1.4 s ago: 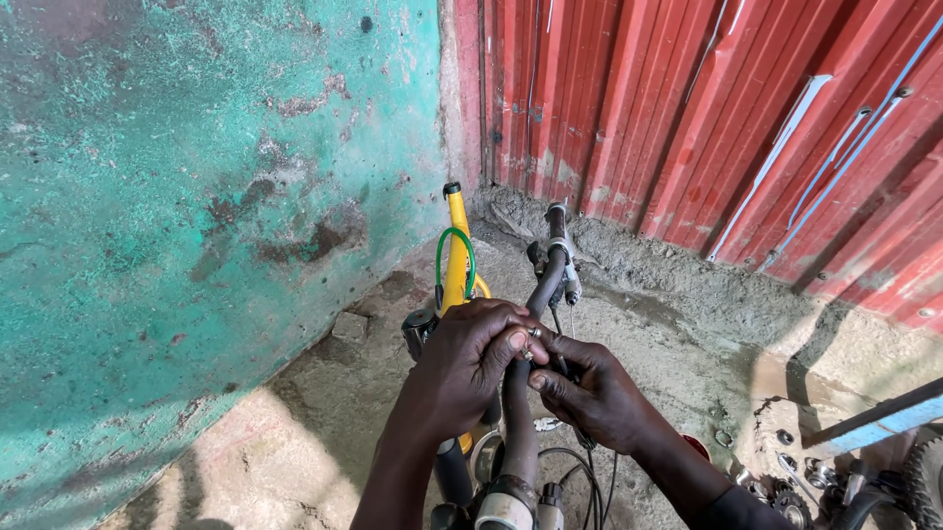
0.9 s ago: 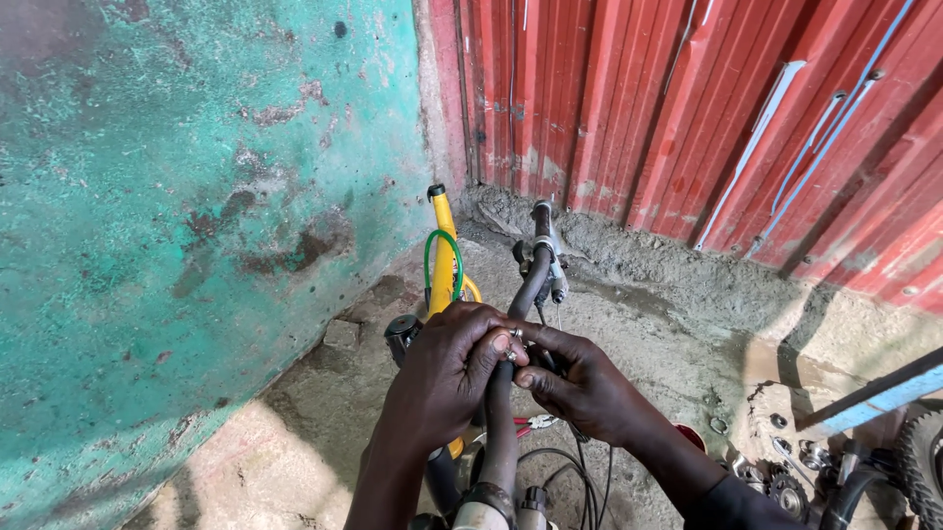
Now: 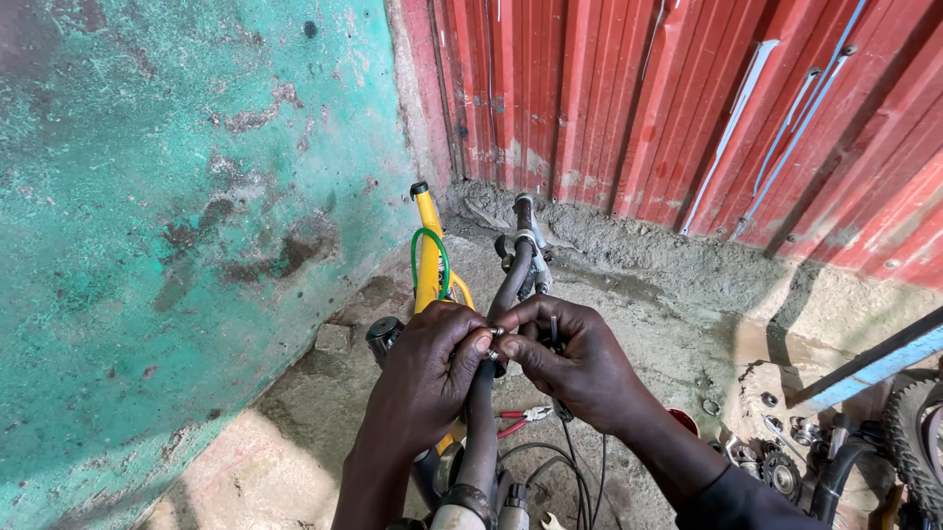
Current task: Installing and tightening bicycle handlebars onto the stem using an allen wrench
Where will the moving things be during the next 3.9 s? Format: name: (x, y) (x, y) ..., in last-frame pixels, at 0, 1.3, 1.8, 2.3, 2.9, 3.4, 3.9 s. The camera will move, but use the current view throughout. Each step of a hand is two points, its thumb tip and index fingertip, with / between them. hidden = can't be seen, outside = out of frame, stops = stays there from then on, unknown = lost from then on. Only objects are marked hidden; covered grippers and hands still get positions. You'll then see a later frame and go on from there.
grey bicycle handlebar with brake levers: (483, 377) (489, 370) (483, 369) (480, 365) (481, 368) (482, 366) (496, 362)
black folding allen key set: (557, 361) (541, 338) (539, 336) (540, 335) (539, 337) (540, 335) (556, 330)
small silver bolt: (492, 355) hidden (431, 310) (431, 322) hidden hidden hidden
left hand: (483, 336)/(483, 346) (447, 319)/(478, 338) (420, 308)/(430, 308) (431, 338)/(443, 335) (471, 392)/(468, 347) (519, 384)/(463, 354) (518, 355)/(460, 341)

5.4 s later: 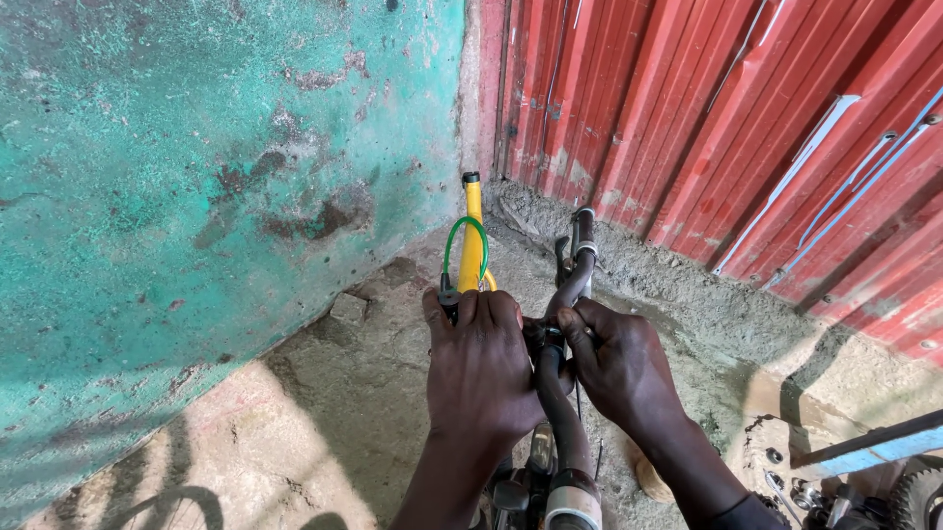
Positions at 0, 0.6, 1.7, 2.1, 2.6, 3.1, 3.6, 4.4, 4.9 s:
grey bicycle handlebar with brake levers: (548, 362) (551, 360) (547, 356) (552, 356) (553, 353) (552, 361) (562, 363) (536, 362) (520, 367)
black bicycle stem: (533, 334) (538, 334) (521, 326) (524, 327) (525, 329) (523, 332) (515, 329) (503, 333) (500, 338)
black folding allen key set: (592, 339) (602, 342) (610, 375) (629, 390) (632, 392) (636, 395) (604, 452) (640, 481) (665, 500)
left hand: (564, 361)/(508, 320) (597, 378)/(516, 325) (489, 332)/(494, 309) (489, 326)/(490, 305) (498, 322)/(492, 306) (521, 325)/(491, 316) (541, 335)/(493, 314) (498, 367)/(482, 323) (544, 389)/(480, 322)
right hand: (563, 314)/(561, 347) (570, 332)/(574, 343) (612, 321)/(610, 321) (607, 322)/(596, 331) (546, 368)/(515, 394) (587, 359)/(580, 387) (578, 445)/(557, 413) (577, 521)/(577, 517) (620, 485)/(582, 468)

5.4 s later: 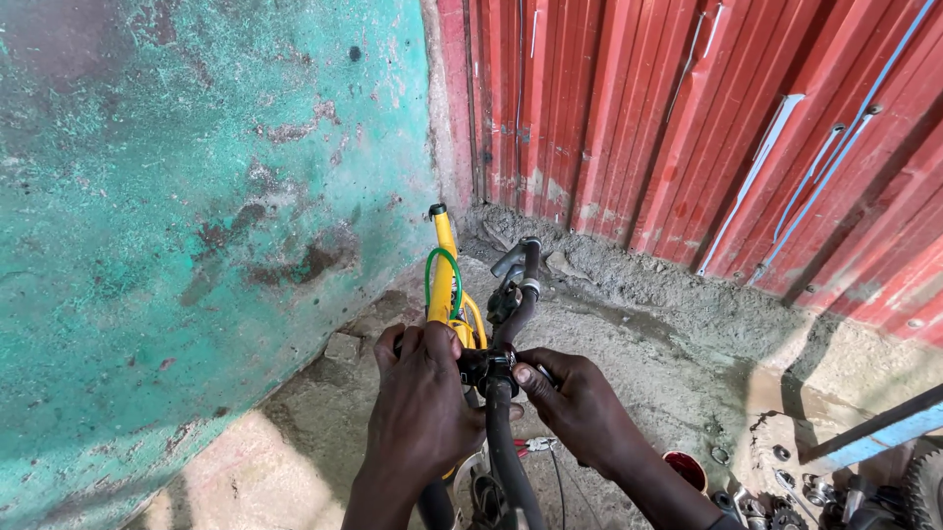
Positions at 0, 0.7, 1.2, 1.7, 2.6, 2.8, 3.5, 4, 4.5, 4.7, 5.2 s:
black folding allen key set: (550, 380) (540, 382) (584, 435) (595, 420) (566, 397) (563, 390) (561, 385) (552, 381) (541, 374) (545, 378) (552, 376)
small silver bolt: hidden hidden hidden (543, 375) (521, 378) (522, 374) hidden hidden hidden hidden hidden
left hand: (492, 407)/(457, 360) (511, 398)/(451, 357) (526, 396)/(463, 354) (525, 400)/(464, 354) (527, 402)/(464, 356) (524, 401)/(464, 356) (517, 396)/(466, 356) (524, 401)/(465, 353) (524, 387)/(464, 352) stops
right hand: (513, 369)/(505, 384) (497, 372)/(481, 382) (561, 384)/(553, 383) (557, 372)/(552, 374) (524, 383)/(522, 376) (521, 380)/(523, 378) (525, 377)/(526, 383) (522, 363)/(528, 400) (524, 371)/(528, 395) (521, 372)/(529, 398) (525, 366)/(538, 398)

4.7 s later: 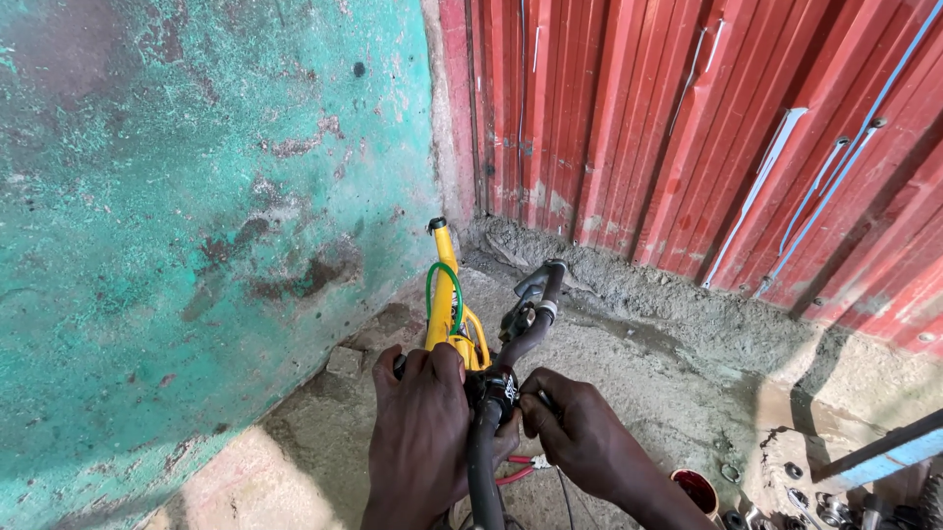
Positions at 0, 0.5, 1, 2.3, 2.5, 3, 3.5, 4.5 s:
grey bicycle handlebar with brake levers: (489, 412) (496, 412) (508, 412) stops
black folding allen key set: (548, 403) (554, 401) (581, 381) (581, 432) (577, 431) stops
left hand: (520, 417)/(463, 379) (525, 415)/(467, 378) (542, 420)/(475, 368) (515, 424)/(470, 345) (523, 428)/(469, 349) (530, 430)/(471, 346) (528, 431)/(473, 351) (519, 428)/(470, 351)
right hand: (523, 397)/(531, 424) (527, 391)/(541, 425) (536, 371)/(546, 383) (541, 424)/(541, 421) (531, 427)/(531, 425) (546, 433)/(530, 419) (538, 419)/(537, 430) (538, 425)/(536, 424)

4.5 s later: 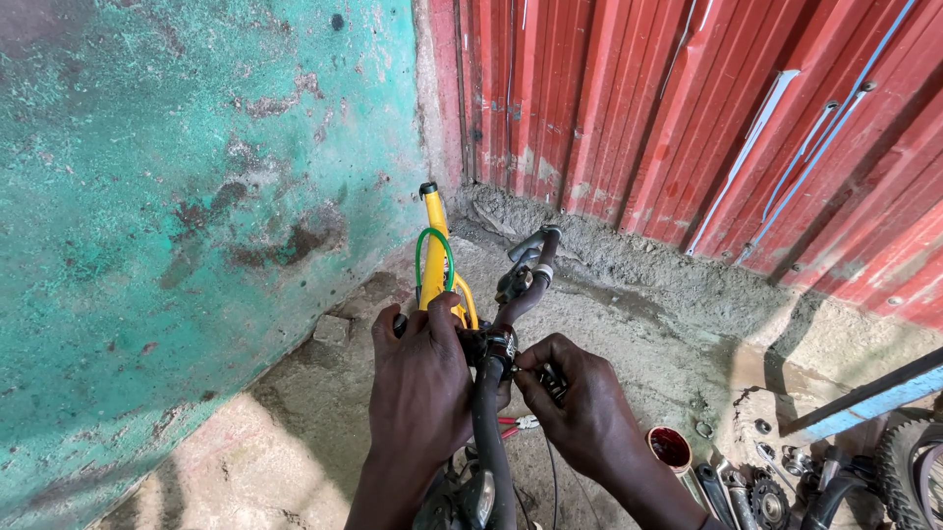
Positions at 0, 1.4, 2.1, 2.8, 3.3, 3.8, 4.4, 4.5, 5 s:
grey bicycle handlebar with brake levers: (491, 370) (497, 369) (493, 370) (496, 364) (494, 366) (501, 361) (487, 404) (481, 413) (454, 423)
black bicycle stem: (473, 344) (481, 346) (475, 350) (479, 346) (505, 347) (513, 349) (483, 394) (472, 397) (428, 377)
black folding allen key set: (554, 383) (609, 417) (586, 465) (569, 498) (533, 502) (551, 419) (544, 470) (533, 476) (512, 485)
left hand: (504, 380)/(455, 305) (508, 381)/(473, 322) (495, 373)/(466, 319) (526, 388)/(475, 321) (510, 368)/(508, 329) (518, 374)/(513, 330) (485, 418)/(498, 374) (468, 433)/(482, 371) (430, 439)/(406, 357)
right hand: (522, 376)/(520, 375) (587, 400)/(553, 403) (532, 518)/(482, 489) (506, 485)/(507, 484) (482, 497)/(494, 499) (529, 318)/(518, 354) (523, 369)/(528, 379) (523, 383)/(527, 386) (505, 381)/(500, 388)

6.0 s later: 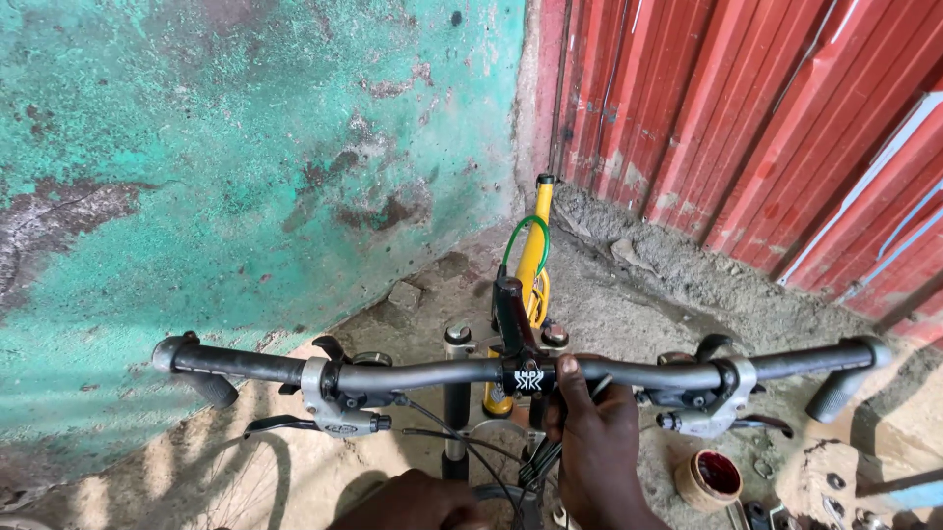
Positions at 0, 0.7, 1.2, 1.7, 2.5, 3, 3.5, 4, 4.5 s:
black folding allen key set: (542, 456) (557, 466) (574, 479) (575, 485) (578, 483) (623, 491) hidden hidden hidden
left hand: (479, 523)/(469, 529) (480, 386)/(473, 359) (476, 388)/(464, 363) (478, 388)/(467, 367) (476, 378)/(466, 358) (478, 371)/(471, 358) (473, 367)/(468, 358) (473, 371)/(467, 361) (472, 374)/(465, 365)
right hand: (565, 358)/(564, 392) (564, 360)/(562, 388) (577, 377)/(572, 396) (575, 375)/(574, 394) (573, 365)/(566, 393) (595, 417)/(586, 451) (651, 488)/(644, 506) (560, 432)/(539, 432) (552, 379)/(545, 360)

